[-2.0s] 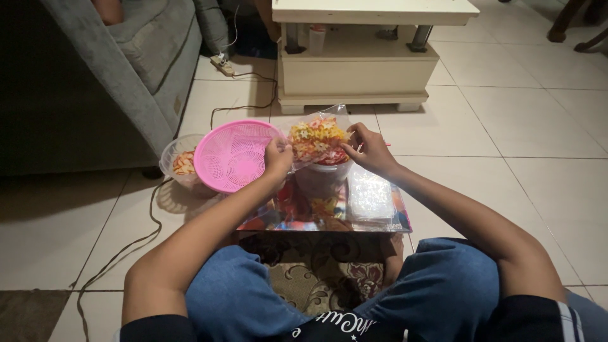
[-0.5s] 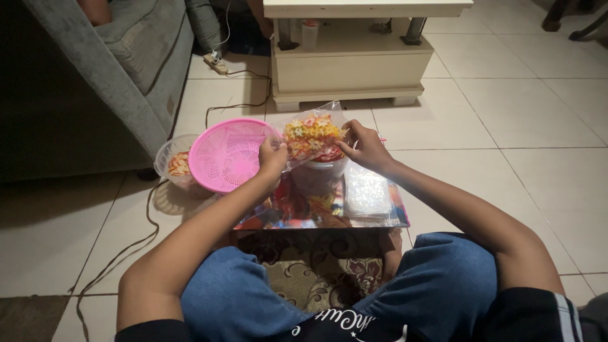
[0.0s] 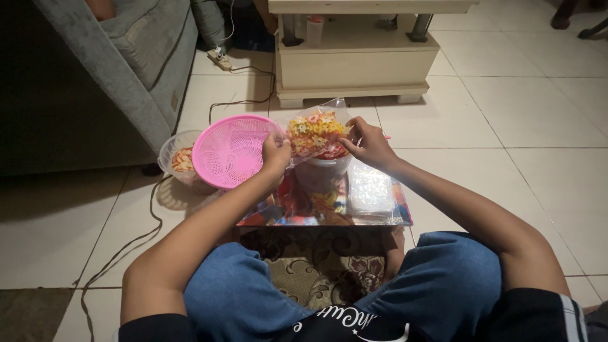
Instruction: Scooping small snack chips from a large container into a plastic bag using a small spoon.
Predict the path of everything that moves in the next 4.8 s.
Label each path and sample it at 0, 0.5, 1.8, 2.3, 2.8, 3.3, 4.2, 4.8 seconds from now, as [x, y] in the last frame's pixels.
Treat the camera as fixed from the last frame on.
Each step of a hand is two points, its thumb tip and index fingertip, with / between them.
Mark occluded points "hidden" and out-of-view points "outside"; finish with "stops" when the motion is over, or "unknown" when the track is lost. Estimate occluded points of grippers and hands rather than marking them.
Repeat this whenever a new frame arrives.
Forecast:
clear plastic bag filled with snack chips: [315, 134] [314, 128] [324, 140] [326, 144] [330, 145] [334, 153] [330, 154] [328, 194]
left hand: [288, 143]/[287, 138] [284, 135]/[283, 130] [326, 145]/[314, 133] [329, 149]/[320, 143] [329, 157]/[325, 146] [338, 167]/[328, 164] [334, 164]/[332, 152] [325, 210]/[316, 206]
right hand: [341, 142]/[347, 127] [340, 133]/[349, 113] [317, 132]/[325, 136] [325, 132]/[327, 136] [321, 148]/[322, 137] [326, 155]/[337, 165] [327, 159]/[333, 164] [322, 204]/[351, 209]

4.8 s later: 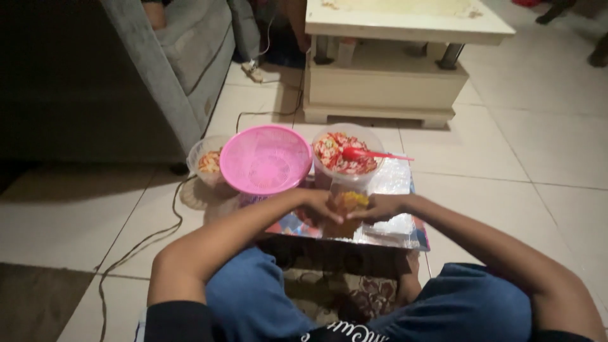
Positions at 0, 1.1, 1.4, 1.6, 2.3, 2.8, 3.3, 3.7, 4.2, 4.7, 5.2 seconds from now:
clear plastic bag filled with snack chips: [346, 209] [344, 208] [340, 208] [340, 208] [357, 167] [350, 171] [350, 187] stops
left hand: [341, 224]/[332, 220] [336, 224]/[327, 217] [331, 222]/[322, 219] [331, 221]/[320, 218] [346, 172]/[343, 153] [350, 179]/[333, 182] [349, 177]/[343, 179] [349, 182]/[343, 179] [356, 187]/[351, 183] [355, 186]/[351, 181] [346, 160]/[338, 149]
right hand: [339, 218]/[368, 226] [347, 219]/[365, 228] [337, 215]/[353, 225] [338, 215]/[354, 226] [359, 162]/[359, 179] [346, 169]/[343, 148] [353, 155]/[347, 170] [347, 180]/[342, 170] [349, 168]/[357, 185] [348, 174]/[346, 172] [350, 194]/[346, 200]

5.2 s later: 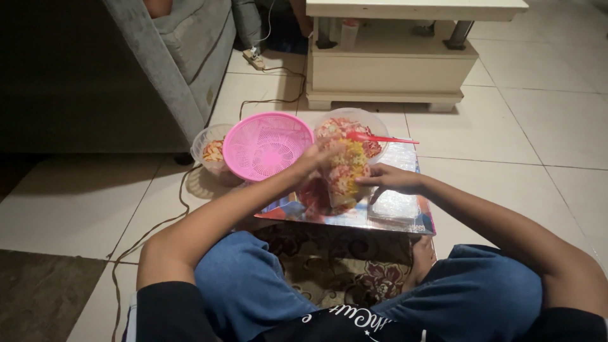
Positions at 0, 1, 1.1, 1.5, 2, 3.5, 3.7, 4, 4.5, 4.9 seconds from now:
clear plastic bag filled with snack chips: [347, 173] [363, 132] [369, 122] [376, 134] [370, 131] [348, 166] [349, 171] [350, 176] [348, 183] [341, 182]
left hand: [346, 147]/[338, 135] [340, 143]/[337, 143] [341, 143]/[338, 141] [352, 166]/[353, 158] [348, 158]/[347, 154] [357, 158]/[344, 153] [355, 162]/[348, 156] [360, 160]/[356, 161] [353, 148]/[354, 153] [351, 148]/[348, 142]
right hand: [350, 181]/[347, 187] [424, 96]/[386, 109] [426, 99]/[383, 95] [370, 140]/[371, 124] [366, 123]/[366, 115] [351, 164]/[354, 178] [342, 172]/[349, 177] [358, 143]/[352, 155] [358, 136]/[354, 141] [360, 144]/[360, 152]

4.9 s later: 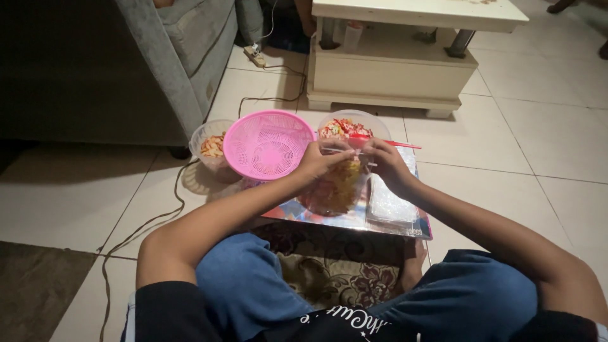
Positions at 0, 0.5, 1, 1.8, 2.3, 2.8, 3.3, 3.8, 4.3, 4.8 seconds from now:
clear plastic bag filled with snack chips: [342, 182] [341, 189] [336, 193] [333, 199] [336, 200] [333, 200] [338, 191] stops
left hand: [355, 148]/[351, 143] [350, 165]/[347, 157] [356, 178]/[354, 169] [352, 189]/[354, 182] [348, 190]/[349, 181] [352, 189]/[352, 181] [348, 180]/[346, 172] [352, 186]/[351, 175] [349, 182]/[350, 172] [345, 184]/[344, 178]
right hand: [363, 146]/[363, 153] [358, 160]/[359, 162] [354, 178]/[356, 172] [358, 189]/[355, 182] [365, 189]/[361, 182] [357, 192]/[353, 186] [364, 182]/[361, 174] [364, 189]/[353, 176] [362, 184]/[356, 180] [354, 188]/[353, 174]

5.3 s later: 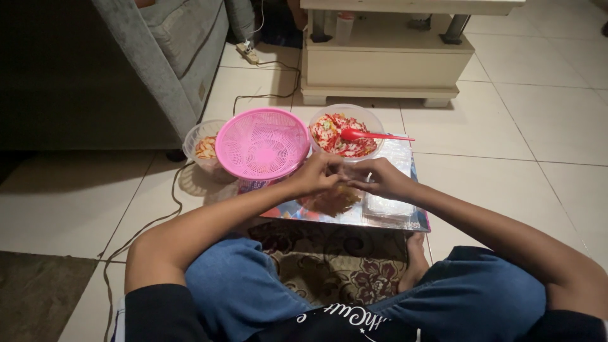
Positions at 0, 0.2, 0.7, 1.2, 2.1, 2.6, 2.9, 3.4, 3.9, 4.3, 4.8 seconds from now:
clear plastic bag filled with snack chips: [334, 194] [330, 193] [333, 166] [277, 123] [281, 148] stops
empty clear plastic bag: hidden hidden hidden hidden [390, 190] [388, 183] [390, 179] [378, 162] [359, 196] [349, 161] [336, 168]
left hand: [344, 180]/[342, 178] [342, 181]/[343, 178] [335, 197]/[339, 133] [279, 140]/[276, 97] [287, 194]/[286, 183] [296, 187]/[284, 155] [302, 180]/[289, 176] [345, 183]/[344, 179] [374, 204]/[348, 196] [376, 181]/[362, 169] [358, 182]/[359, 160]
right hand: [347, 186]/[345, 178] [350, 190]/[343, 185] [353, 150]/[345, 148] [372, 149]/[360, 150] [388, 212]/[385, 186] [393, 211]/[386, 199] [415, 175]/[403, 157] [420, 148]/[400, 153] [363, 227]/[359, 190] [349, 196]/[348, 161] [350, 182]/[336, 160]

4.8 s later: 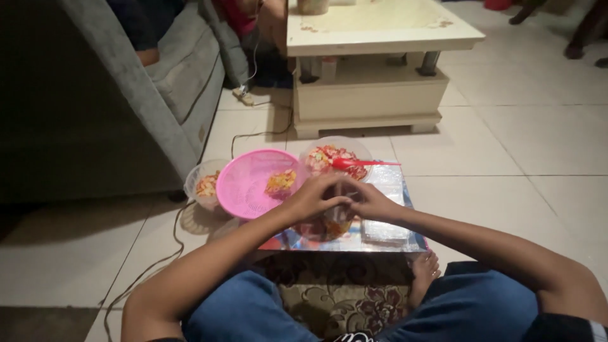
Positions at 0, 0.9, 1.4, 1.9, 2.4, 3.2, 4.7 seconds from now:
empty clear plastic bag: [333, 195] [334, 183] [334, 184] [336, 186] [322, 171] [318, 192] [312, 199]
small red plastic spoon: [359, 162] [359, 162] [359, 162] [359, 162] [357, 156] [366, 154] [345, 144]
left hand: [354, 205]/[352, 186] [334, 205]/[334, 144] [334, 201]/[329, 141] [349, 176]/[339, 142] [325, 185]/[317, 139] [328, 199]/[325, 161] [337, 191]/[315, 156]
right hand: [347, 207]/[331, 187] [337, 172]/[346, 161] [332, 174]/[328, 173] [335, 176]/[327, 176] [354, 145]/[353, 150] [379, 145]/[369, 146] [357, 142]/[353, 139]

